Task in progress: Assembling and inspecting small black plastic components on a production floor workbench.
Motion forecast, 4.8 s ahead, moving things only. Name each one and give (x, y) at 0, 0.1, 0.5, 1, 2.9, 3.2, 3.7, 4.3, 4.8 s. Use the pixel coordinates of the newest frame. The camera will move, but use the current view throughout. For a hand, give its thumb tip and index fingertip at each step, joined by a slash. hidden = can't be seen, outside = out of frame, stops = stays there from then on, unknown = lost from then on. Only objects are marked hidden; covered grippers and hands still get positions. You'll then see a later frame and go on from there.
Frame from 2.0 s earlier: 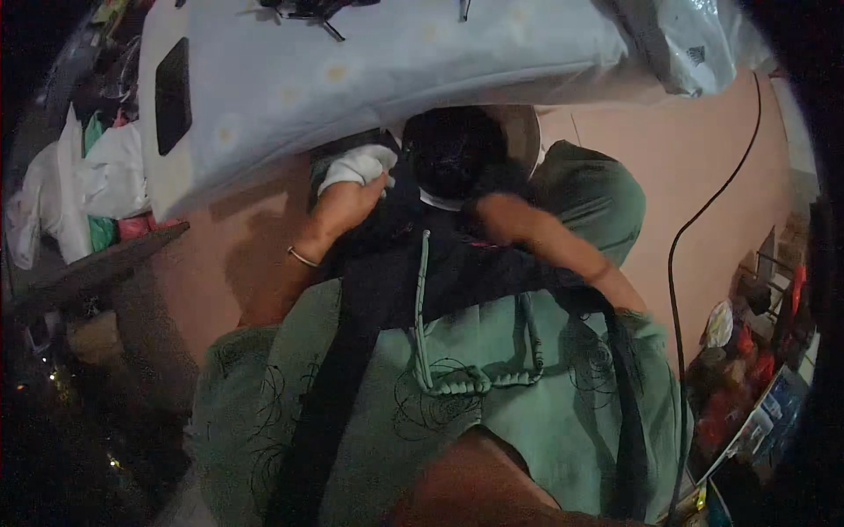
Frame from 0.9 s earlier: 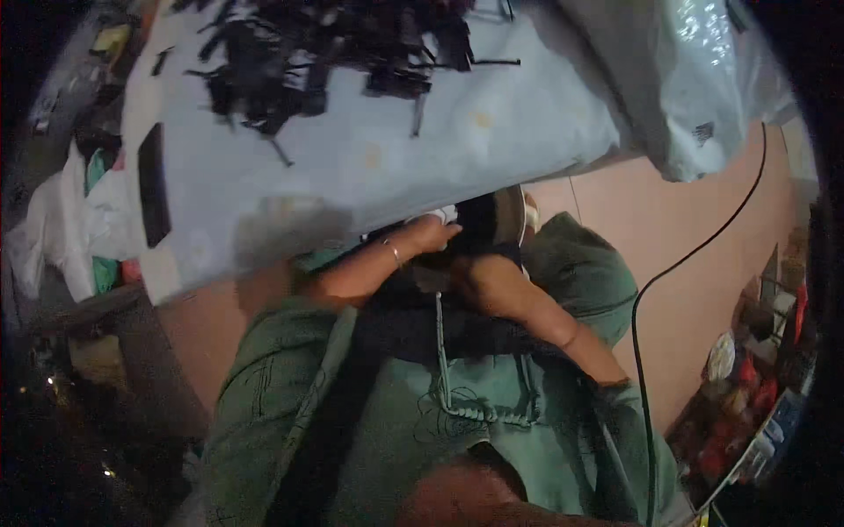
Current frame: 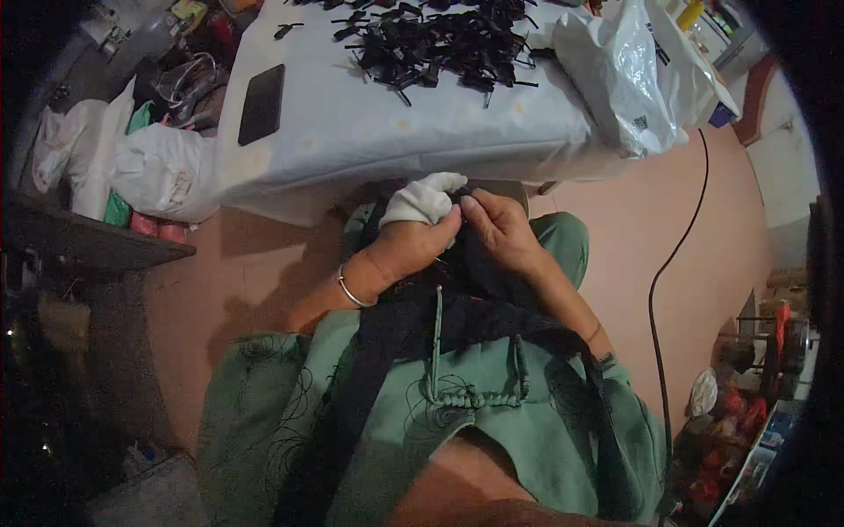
black plastic part with stems: (460, 195) (463, 195) (459, 193) (442, 178) hidden hidden hidden hidden hidden
black plastic part with stems: hidden hidden hidden hidden (508, 80) (516, 85) (493, 97) (474, 97) (452, 66)
left hand: (457, 206)/(462, 181) (459, 208)/(463, 184) (458, 204)/(457, 187) (444, 186)/(454, 164) (457, 187)/(461, 170) (475, 143)/(481, 135) (492, 104)/(491, 90) (473, 106)/(475, 89) (461, 74)/(459, 54)
right hand: (463, 204)/(471, 215) (462, 203)/(465, 216) (460, 198)/(453, 211) (475, 218)/(474, 213) (536, 102)/(545, 98) (531, 110)/(537, 109) (502, 126)/(505, 123) (475, 101)/(470, 116) (478, 103)/(478, 106)

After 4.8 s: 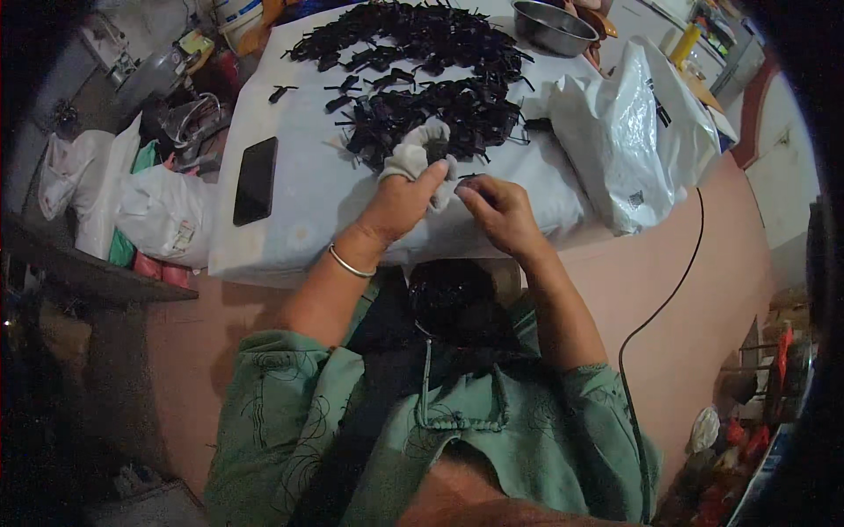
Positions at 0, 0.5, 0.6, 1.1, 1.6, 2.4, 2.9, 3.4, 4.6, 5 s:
black plastic part with stems: (437, 153) (442, 184) (439, 190) (432, 228) (421, 252) hidden hidden hidden hidden hidden
black plastic part with stems: hidden hidden hidden (402, 198) (402, 198) (401, 201) (418, 222) (418, 230) (430, 231) (428, 237)
left hand: (445, 164)/(444, 139) (442, 197)/(452, 167) (438, 204)/(448, 173) (431, 243)/(436, 223) (421, 269)/(428, 251) (400, 218)/(395, 206) (417, 239)/(417, 212) (421, 246)/(420, 233) (437, 248)/(438, 232) (433, 264)/(433, 251)
right hand: (464, 191)/(464, 192) (470, 214)/(463, 215) (467, 223)/(464, 222) (441, 238)/(451, 247) (427, 261)/(431, 277) (439, 233)/(432, 222) (428, 231)/(431, 244) (418, 230)/(416, 245) (432, 239)/(438, 250) (427, 243)/(429, 258)

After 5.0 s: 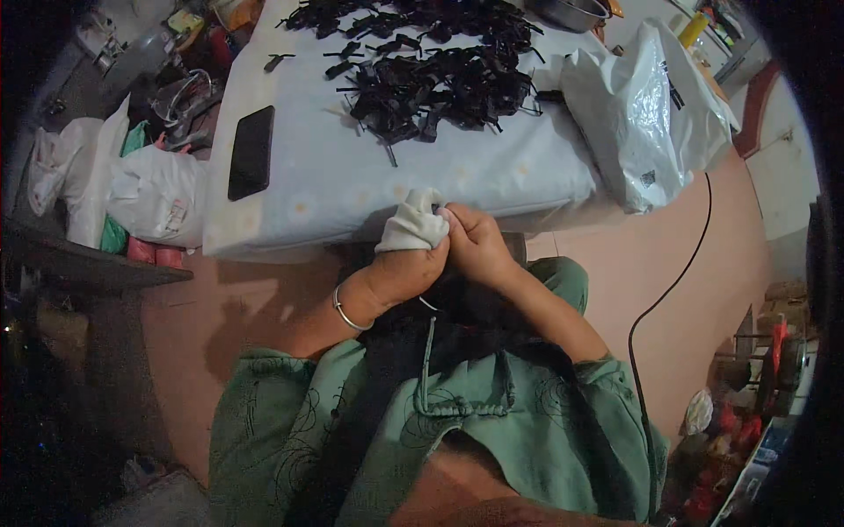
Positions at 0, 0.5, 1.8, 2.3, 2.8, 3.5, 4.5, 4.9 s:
black plastic part with stems: hidden (482, 118) (440, 199) (447, 200) (442, 207) (437, 209) (437, 208) (443, 214)
left hand: (444, 238)/(443, 224) (448, 223)/(449, 196) (448, 213)/(449, 188) (449, 218)/(444, 208) (446, 232)/(444, 214) (433, 222)/(433, 203) (438, 221)/(439, 189) (444, 227)/(447, 199)
right hand: (437, 216)/(438, 231) (475, 125)/(492, 120) (459, 192)/(469, 202) (453, 207)/(456, 218) (444, 210)/(436, 227) (449, 219)/(441, 239) (460, 233)/(465, 227) (450, 228)/(457, 239)

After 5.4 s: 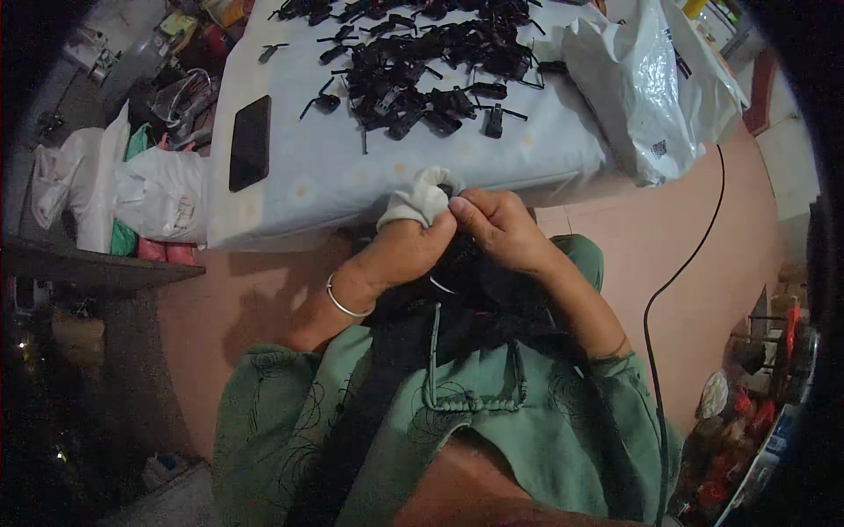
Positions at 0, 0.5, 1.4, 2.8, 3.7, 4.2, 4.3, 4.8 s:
black plastic part with stems: (493, 123) (493, 123) (465, 193) (467, 195) (489, 224) hidden hidden hidden
left hand: (447, 211)/(451, 191) (456, 209)/(454, 179) (453, 169)/(470, 178) (472, 209)/(476, 194) (486, 243)/(495, 226) (446, 266)/(446, 256) (450, 285)/(450, 275) (426, 296)/(430, 287)
right hand: (452, 205)/(456, 217) (487, 144)/(502, 155) (491, 198)/(488, 171) (496, 237)/(493, 231) (488, 235)/(483, 248) (502, 243)/(506, 254) (500, 251)/(505, 263) (489, 256)/(499, 260)

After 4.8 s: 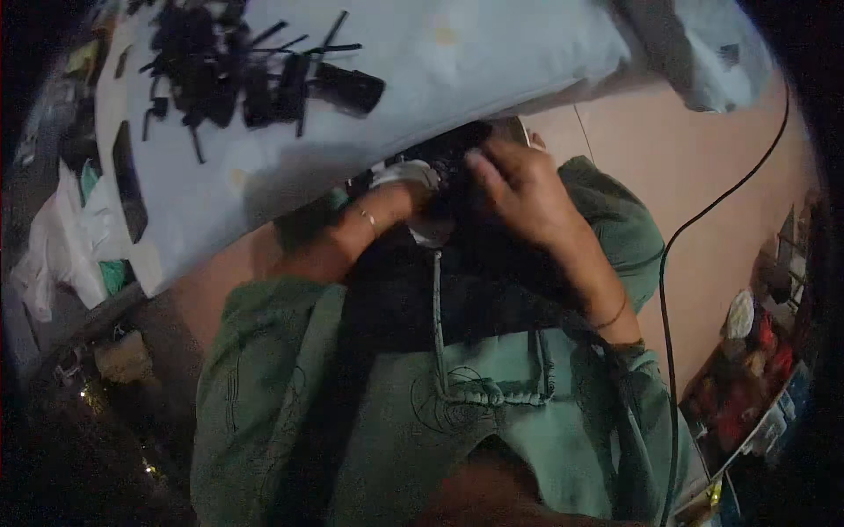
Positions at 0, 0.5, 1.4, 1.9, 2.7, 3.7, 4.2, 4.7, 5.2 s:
black plastic part with stems: hidden (423, 166) (388, 160) (396, 136) (369, 125) (411, 120) hidden hidden hidden
black plastic part with stems: (348, 90) (348, 90) (348, 90) (348, 90) (348, 90) (348, 90) (436, 112) (408, 115) (413, 114)
left hand: (419, 199)/(421, 187) (427, 172)/(419, 142) (395, 175)/(393, 142) (396, 166)/(383, 136) (380, 152)/(388, 112) (420, 155)/(413, 123) (412, 146)/(409, 101) stops
right hand: (471, 160)/(487, 161) (449, 185)/(448, 166) (409, 152)/(436, 138) (401, 140)/(415, 157) (450, 171)/(455, 156) (426, 110)/(438, 112) (451, 130)/(458, 98) (420, 127)/(443, 116) (428, 125)/(454, 131)

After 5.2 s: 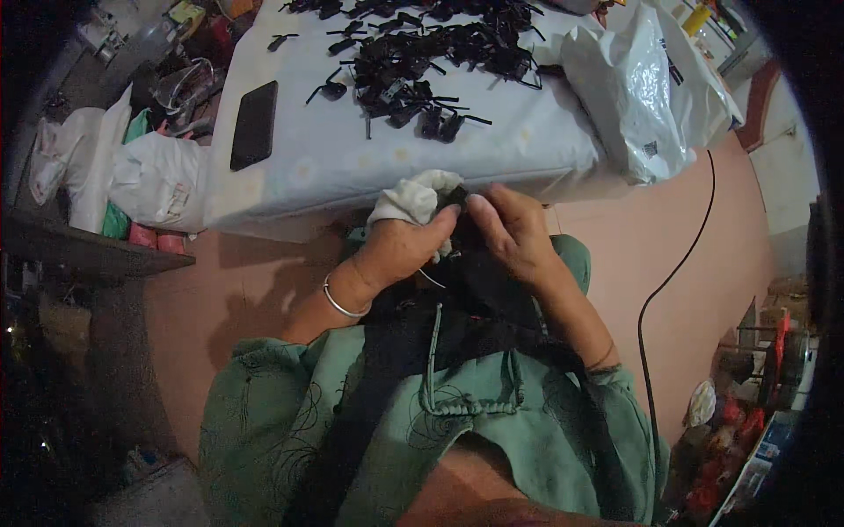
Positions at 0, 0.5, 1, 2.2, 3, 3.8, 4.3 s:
black plastic part with stems: (455, 199) (458, 198) (439, 182) (446, 199) hidden hidden hidden
black plastic part with stems: (450, 128) (450, 128) (450, 128) (450, 128) (473, 147) (438, 188) (456, 193)
left hand: (454, 215)/(457, 186) (451, 213)/(454, 189) (448, 200)/(444, 184) (450, 220)/(454, 202) (442, 188)/(446, 166) (454, 201)/(445, 200) (458, 204)/(454, 186)
right hand: (471, 200)/(484, 210) (466, 205)/(463, 225) (465, 202)/(462, 208) (447, 212)/(444, 228) (491, 153)/(481, 132) (457, 253)/(445, 232) (441, 241)/(450, 228)

